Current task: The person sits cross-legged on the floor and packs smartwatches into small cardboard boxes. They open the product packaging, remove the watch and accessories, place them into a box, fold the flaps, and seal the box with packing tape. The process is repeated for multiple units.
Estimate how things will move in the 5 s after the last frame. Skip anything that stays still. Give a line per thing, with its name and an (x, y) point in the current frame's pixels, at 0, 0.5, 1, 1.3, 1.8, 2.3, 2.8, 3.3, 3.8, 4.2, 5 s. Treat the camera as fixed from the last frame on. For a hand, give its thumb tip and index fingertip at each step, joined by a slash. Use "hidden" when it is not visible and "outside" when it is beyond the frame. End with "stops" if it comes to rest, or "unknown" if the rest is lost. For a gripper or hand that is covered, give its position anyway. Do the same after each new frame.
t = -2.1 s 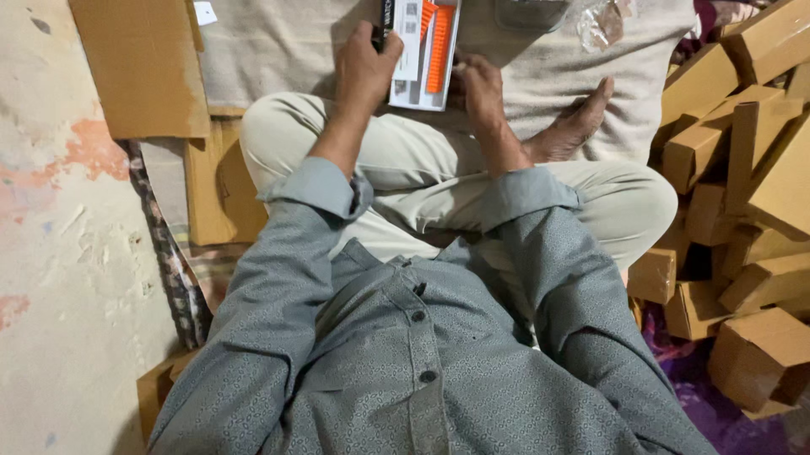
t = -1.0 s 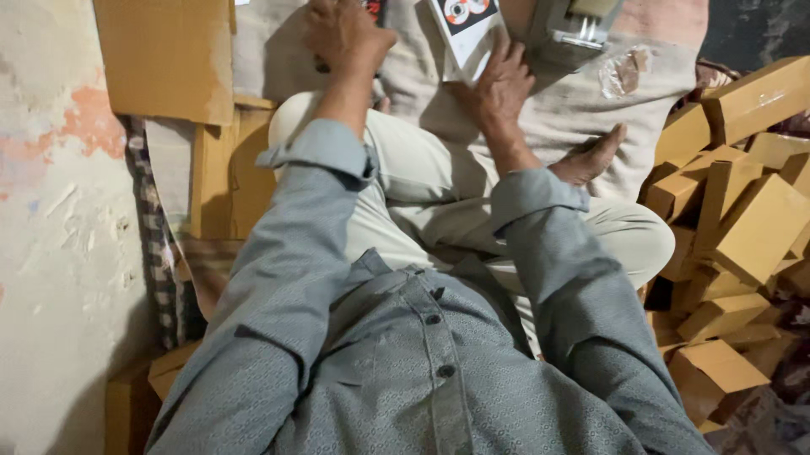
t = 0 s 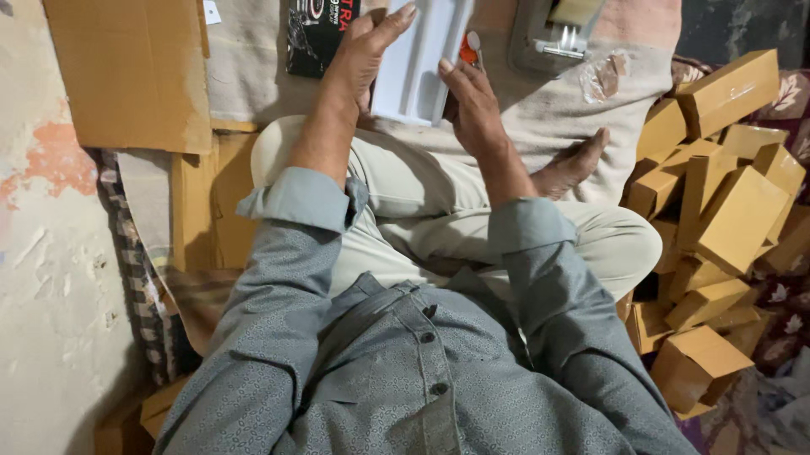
white plastic watch tray: (419, 57) (387, 43) (389, 43) (387, 40) (386, 39) (392, 16) (397, 21) (401, 20) (453, 57) (459, 76) (458, 53)
smartwatch body: hidden outside outside (497, 26) (516, 69) (517, 66) (523, 47) (507, 44) (498, 18) (482, 17) outside
left hand: (400, 14)/(414, 14) outside outside/(368, 8) outside/(375, 11) outside outside outside outside (440, 48)/(449, 29) (458, 70)/(473, 42) (456, 29)/(458, 15)
right hand: (450, 64)/(432, 67) (434, 2)/outside (505, 8)/outside (526, 1)/outside (556, 11)/(509, 58) (565, 7)/(484, 17) outside/(495, 5) (518, 17)/(484, 12) (502, 18)/(495, 29) (490, 12)/(512, 23) (474, 12)/(477, 19)

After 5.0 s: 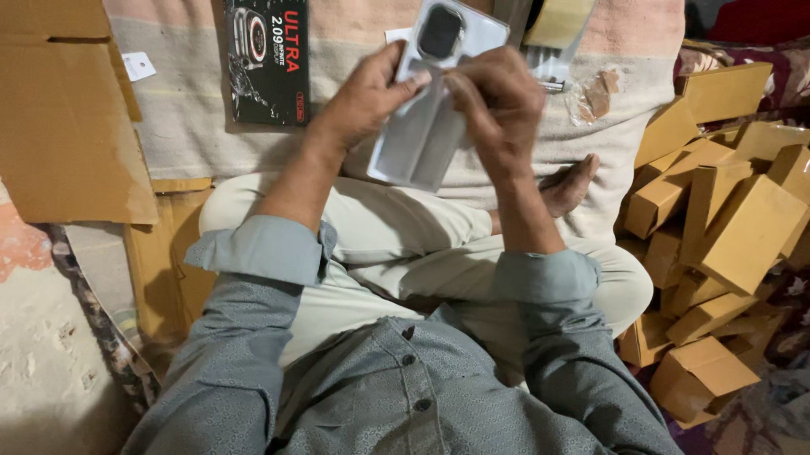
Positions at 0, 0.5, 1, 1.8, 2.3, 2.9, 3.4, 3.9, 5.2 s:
white plastic watch tray: (433, 99) (351, 46) (369, 53) (409, 56) (431, 70) (343, 51) (344, 56) (348, 57) (361, 63)
smartwatch body: (440, 33) hidden hidden hidden (417, 10) hidden hidden hidden hidden
white charging cable: hidden (449, 70) (443, 68) (423, 76) (417, 87) (325, 44) (323, 45) (332, 51) (345, 66)
long orange watch strap: (423, 102) (423, 102) (423, 102) (423, 102) (423, 102) (423, 102) (408, 96) (409, 100) (428, 71)
short orange watch strap: (420, 67) (420, 67) (420, 67) hidden hidden (420, 56) (423, 68) (432, 60) (436, 17)
left hand: (429, 75)/(432, 56) outside/(278, 21) outside (378, 9)/(388, 17) (428, 58)/(412, 34) (268, 5)/(266, 32) (276, 10)/(268, 39) (279, 13)/(286, 30) (329, 15)/(317, 10)
right hand: (445, 72)/(449, 76) (451, 93)/(467, 85) (452, 87)/(445, 92) (432, 93)/(422, 94) (426, 86)/(444, 83) (426, 97)/(446, 70) (412, 110)/(442, 96) (441, 80)/(448, 84) (433, 59)/(443, 58)

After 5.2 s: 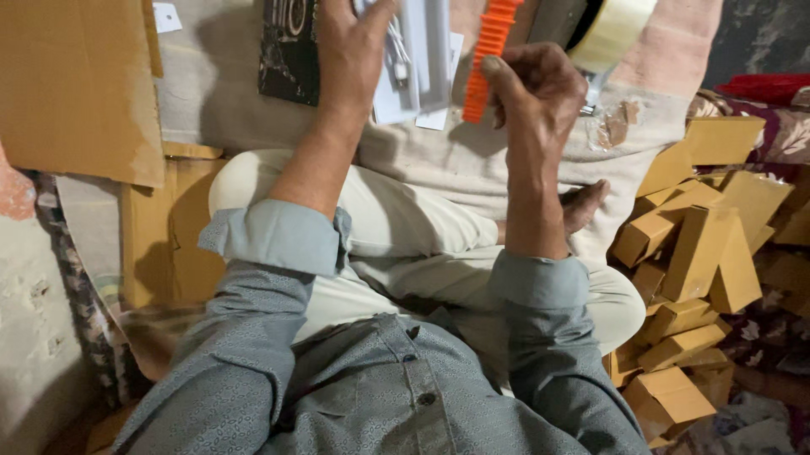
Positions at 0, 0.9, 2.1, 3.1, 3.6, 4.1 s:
black smartwatch box lid: (289, 51) (289, 51) (289, 51) (474, 91) (498, 76) (507, 74)
white plastic watch tray: (415, 53) (397, 42) (472, 67) (491, 95) hidden hidden
white charging cable: (397, 53) (376, 27) hidden hidden hidden hidden
long orange watch strap: (482, 73) (411, 32) (492, 87) (481, 112) hidden hidden
short orange watch strap: (500, 19) (404, 11) (503, 58) hidden hidden hidden
white paper leaflet: (445, 86) (440, 84) (464, 83) (485, 83) hidden hidden
left hand: outside outside (473, 40)/(461, 20) (473, 120)/(433, 20) (497, 125)/(461, 14) (487, 67)/(455, 13)
right hand: (493, 62)/(502, 63) (447, 84)/(466, 82) (478, 77)/(490, 59) (475, 103)/(491, 77) (521, 111)/(472, 52) (520, 92)/(502, 86)

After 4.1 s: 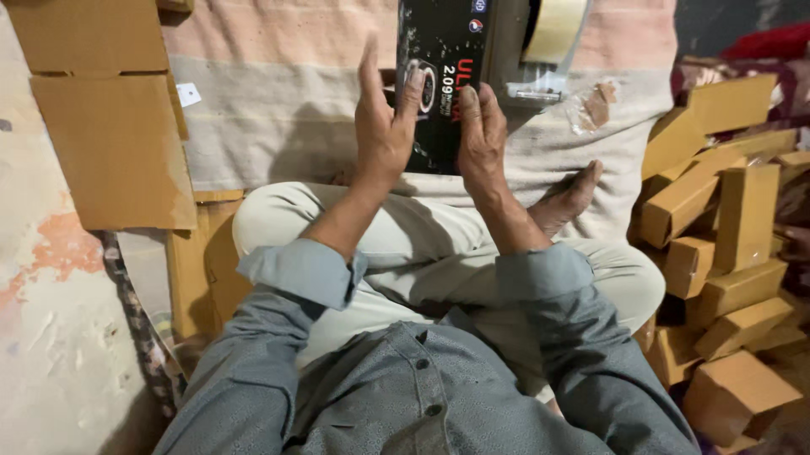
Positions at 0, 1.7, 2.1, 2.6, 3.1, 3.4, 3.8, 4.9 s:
black smartwatch box lid: (443, 76) (423, 84) (423, 84) (423, 84) (423, 84) (423, 84) (423, 84) (427, 135)
small brown cardboard box: hidden hidden (402, 174) (405, 318) (406, 336) (421, 326) (422, 324) (399, 310)
right hand: (471, 91)/(460, 90) (462, 127)/(456, 151) (499, 130)/(463, 110) (413, 231)/(393, 222) (444, 243)/(410, 225) (452, 256)/(441, 245) (468, 227)/(450, 235) (469, 124)/(464, 107)

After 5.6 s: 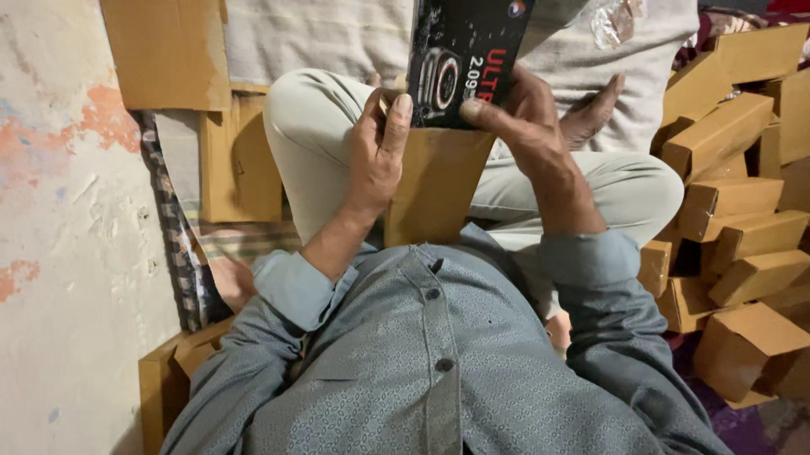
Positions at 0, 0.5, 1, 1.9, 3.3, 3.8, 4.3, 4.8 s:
black smartwatch box lid: (466, 61) (422, 116) (438, 118) hidden hidden hidden hidden hidden
small brown cardboard box: (437, 183) (429, 175) (430, 177) (431, 178) (480, 90) (487, 103) (483, 105) outside
strip of clear tape: hidden hidden hidden hidden outside outside (563, 24) outside
left hand: (407, 98)/(411, 108) (393, 100)/(391, 72) (416, 113)/(408, 121) (405, 113)/(411, 104) (529, 41)/(538, 11) (528, 55)/(528, 13) (532, 52)/(524, 9) outside
right hand: (470, 102)/(478, 52) (455, 119)/(455, 104) (470, 117)/(475, 109) (466, 116)/(461, 109) outside outside/(568, 21) (564, 28)/(566, 42) outside

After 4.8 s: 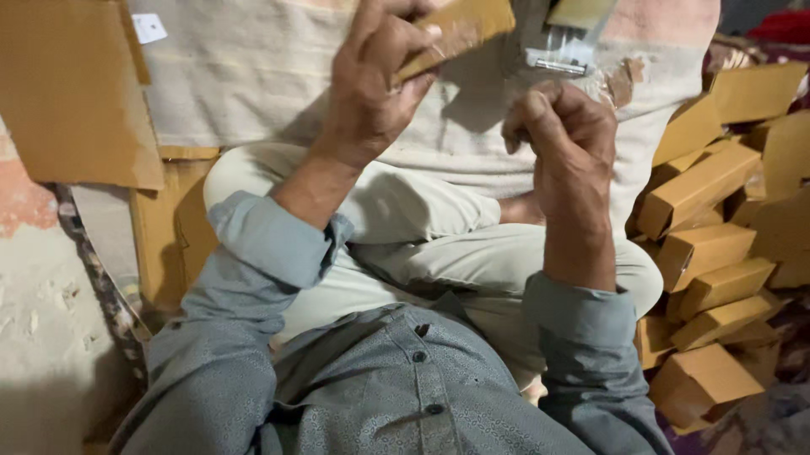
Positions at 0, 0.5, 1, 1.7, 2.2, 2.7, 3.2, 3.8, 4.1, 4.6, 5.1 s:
small brown cardboard box: (453, 32) (458, 47) (495, 35) (489, 55) (408, 31) (444, 87) (405, 29) outside outside (401, 7) (408, 33)
strip of clear tape: (526, 86) (452, 55) (465, 65) (479, 76) outside hidden hidden hidden hidden hidden hidden
left hand: (447, 70)/(428, 36) (459, 77)/outside (472, 43)/(479, 10) (485, 88)/(470, 26) outside outside/(381, 5) outside outside outside (401, 34)/outside (366, 71)/(346, 19)
right hand: (536, 99)/(524, 113) (466, 55)/(473, 84) (472, 54)/(475, 80) (470, 65)/(479, 47) (479, 83)/(536, 47) (539, 82)/(531, 67) outside (374, 1)/outside (383, 3)/outside (395, 90)/(438, 2) (452, 84)/(446, 55)

